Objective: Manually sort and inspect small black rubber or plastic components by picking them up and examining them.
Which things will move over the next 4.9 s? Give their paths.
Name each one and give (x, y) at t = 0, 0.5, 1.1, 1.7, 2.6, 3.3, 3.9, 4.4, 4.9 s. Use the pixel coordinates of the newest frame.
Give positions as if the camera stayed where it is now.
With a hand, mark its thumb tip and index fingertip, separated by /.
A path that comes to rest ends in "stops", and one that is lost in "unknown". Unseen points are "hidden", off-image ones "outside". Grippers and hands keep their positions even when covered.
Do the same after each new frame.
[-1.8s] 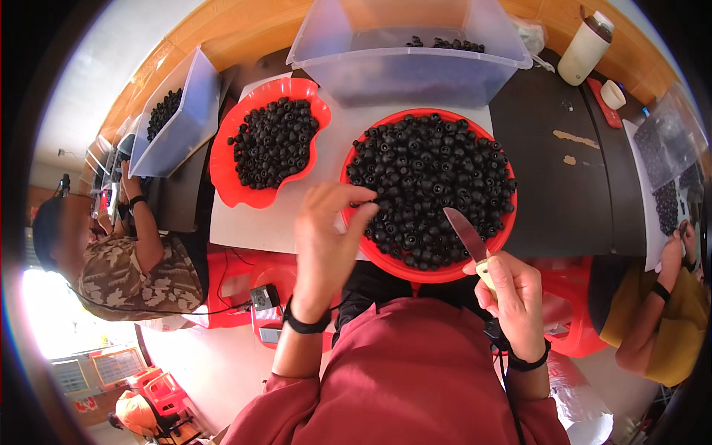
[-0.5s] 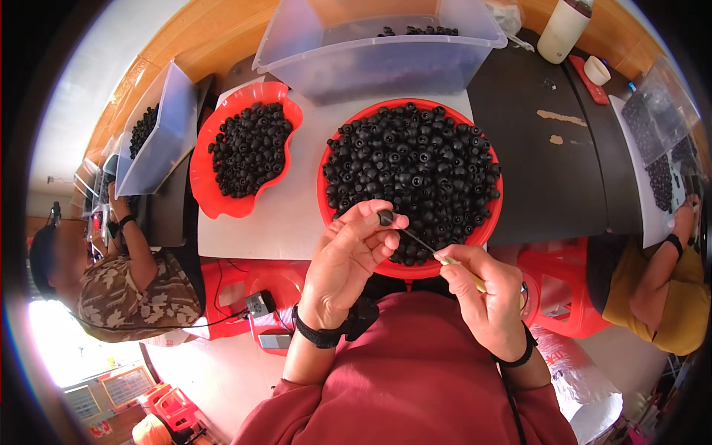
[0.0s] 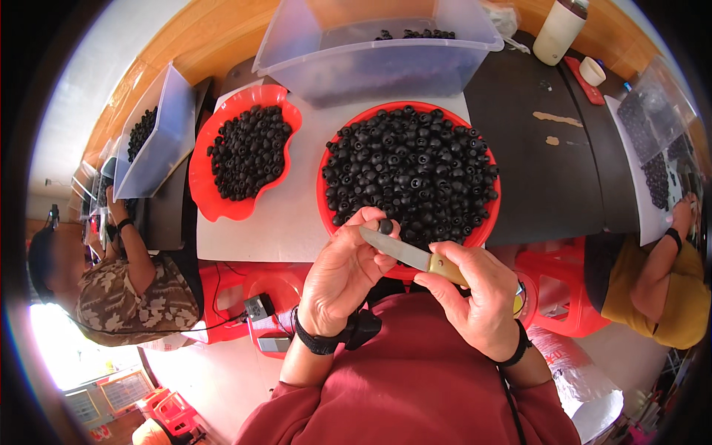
knife with pale yellow handle: (425, 260) (426, 259) (431, 242) (430, 261) (432, 263) (433, 253) (429, 263) (438, 251) (411, 275)
small black rubber component: (385, 226) (382, 224) (389, 234) (394, 231) (396, 232) (393, 231) (397, 231) (400, 230) (409, 221)
left hand: (357, 224)/(376, 215) (362, 222)/(372, 214) (376, 231)/(381, 226) (375, 232)/(383, 224) (379, 234)/(386, 225) (379, 226)/(381, 224) (384, 227)/(387, 219) (384, 227)/(389, 215) (396, 222)/(398, 214)
right hand: (418, 279)/(439, 247) (419, 276)/(442, 244) (424, 259)/(441, 232) (423, 278)/(441, 246) (424, 279)/(441, 250) (440, 263)/(433, 264) (439, 267)/(422, 295) (442, 260)/(436, 266) (419, 284)/(418, 281)

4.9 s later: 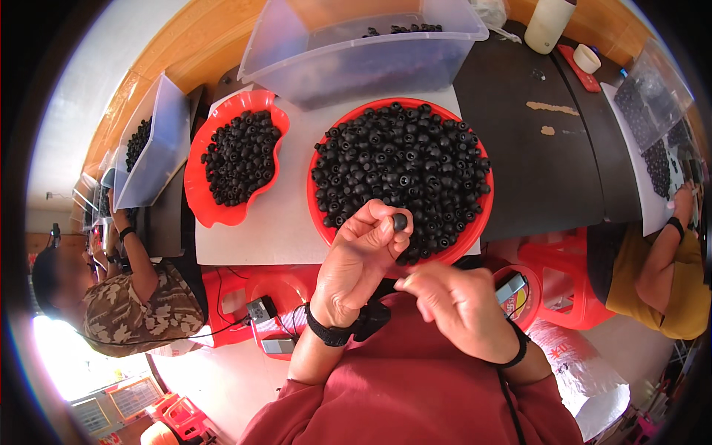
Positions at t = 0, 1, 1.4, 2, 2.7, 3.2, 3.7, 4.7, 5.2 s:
knife with pale yellow handle: (403, 276) (421, 260) (482, 230) (371, 277) (386, 304) (385, 352) (408, 348) (511, 261) (480, 235)
left hand: (385, 223)/(387, 216) (384, 217)/(386, 210) (225, 192)/(224, 180) (357, 263)/(381, 275) (365, 289)/(393, 298) (370, 340)/(401, 345) (396, 340)/(410, 341) (423, 190)/(420, 175) (380, 220)/(398, 208)
right hand: (411, 284)/(410, 282) (426, 267)/(426, 262) (482, 238)/(463, 242) (425, 362)/(410, 317) unknown

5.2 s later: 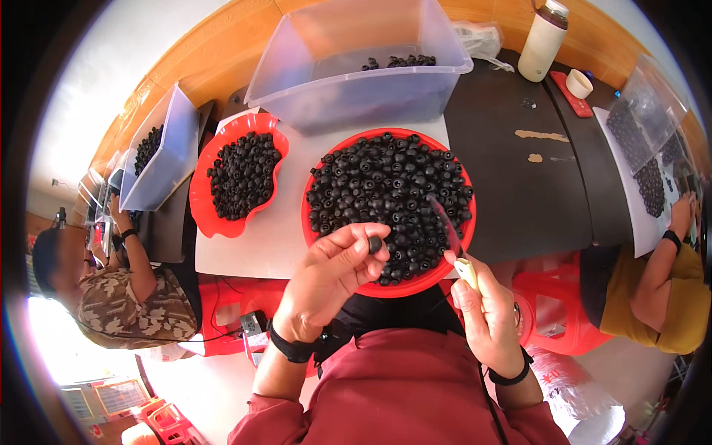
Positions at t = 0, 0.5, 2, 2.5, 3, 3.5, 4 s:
knife with pale yellow handle: (459, 257) (394, 290) (403, 284) (427, 246) (408, 282) (414, 284) (433, 267)
small black rubber component: (374, 244) (363, 251) (372, 254) (376, 268) (369, 250) (373, 251) (368, 254)
left hand: (363, 238)/(382, 228) (349, 248)/(366, 238) (359, 256)/(364, 248) (363, 259)/(365, 256) (359, 255)/(360, 244) (362, 251)/(365, 244) (356, 249)/(360, 250)
right hand: (456, 284)/(451, 257) (392, 308)/(398, 268) (402, 303)/(412, 265) (419, 266)/(431, 238) (407, 301)/(418, 264) (416, 300)/(424, 266) (430, 283)/(440, 257)

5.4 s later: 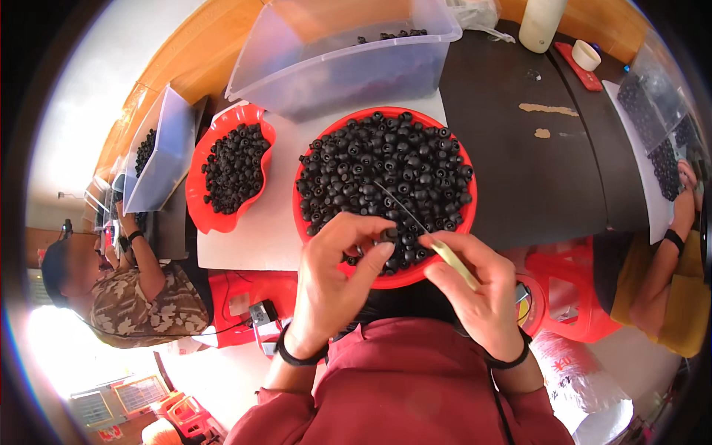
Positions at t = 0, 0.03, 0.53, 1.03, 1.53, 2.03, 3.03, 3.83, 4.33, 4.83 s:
knife with pale yellow handle: (432, 238) (427, 235) (409, 231) (419, 249) (402, 291) (402, 287) (400, 259) (408, 263) (404, 277) (399, 294)
small black rubber component: (388, 235) (389, 239) (388, 259) (372, 256) (364, 260) (363, 262) (354, 258) (360, 259) (362, 250) (361, 251)
left hand: (387, 247)/(386, 227) (388, 251)/(386, 231) (384, 265)/(387, 244) (364, 262)/(369, 239) (351, 263)/(364, 245) (345, 268)/(356, 252) (343, 255)/(351, 249) (345, 258)/(355, 251) (347, 252)/(353, 242) (346, 249)/(352, 245)
right hand: (432, 266)/(436, 244) (420, 263)/(424, 247) (400, 258)/(391, 260) (409, 273)/(419, 259) (399, 307)/(414, 276) (399, 303)/(416, 274) (398, 277)/(416, 250) (402, 279)/(418, 261) (402, 293)/(419, 265) (400, 306)/(411, 288)

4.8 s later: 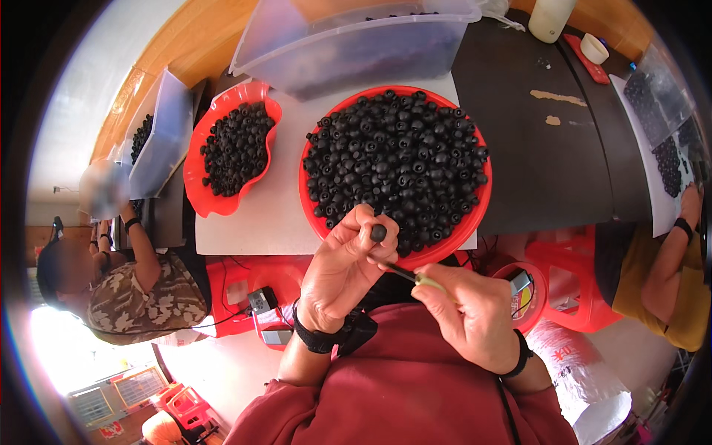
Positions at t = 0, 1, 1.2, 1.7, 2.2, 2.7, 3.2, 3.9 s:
knife with pale yellow handle: (416, 278) (484, 237) (485, 237) (477, 234) (459, 242) (441, 247) (425, 261) (406, 281)
small black rubber component: hidden hidden hidden hidden hidden (346, 224) (355, 243) (359, 249)
left hand: (362, 231)/(369, 226) (207, 162)/(204, 153) (319, 183)/(315, 173) (351, 187)/(337, 181) (357, 190)/(349, 181) (337, 227)/(353, 212) (340, 245)/(357, 227) (343, 258)/(353, 234)
right hand: (417, 291)/(429, 272) (491, 252)/(487, 245) (491, 250)/(487, 243) (481, 247)/(480, 238) (461, 254)/(462, 245) (443, 263)/(446, 249) (430, 277)/(436, 259) (405, 298)/(420, 262)

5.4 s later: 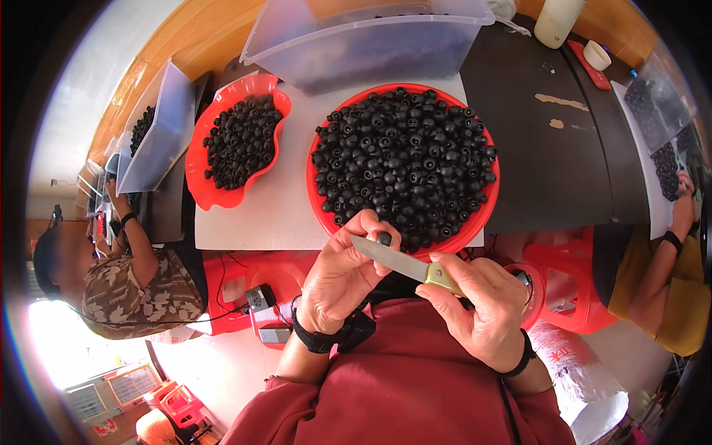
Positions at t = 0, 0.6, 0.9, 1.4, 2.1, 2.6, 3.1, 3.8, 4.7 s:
knife with pale yellow handle: (424, 271) (436, 255) (443, 245) (430, 268) (428, 266) (419, 233) (417, 273) (474, 270) (545, 244)
small black rubber component: (384, 238) (384, 235) (385, 243) (383, 233) (379, 230) (373, 221) (375, 225) (271, 202) hidden
left hand: (363, 245)/(374, 229) (369, 243)/(373, 229) (375, 242)/(376, 234) (369, 239)/(374, 225) (367, 236)/(370, 223) (364, 221)/(367, 215) (362, 228)/(365, 225) (264, 205)/(261, 204) unknown

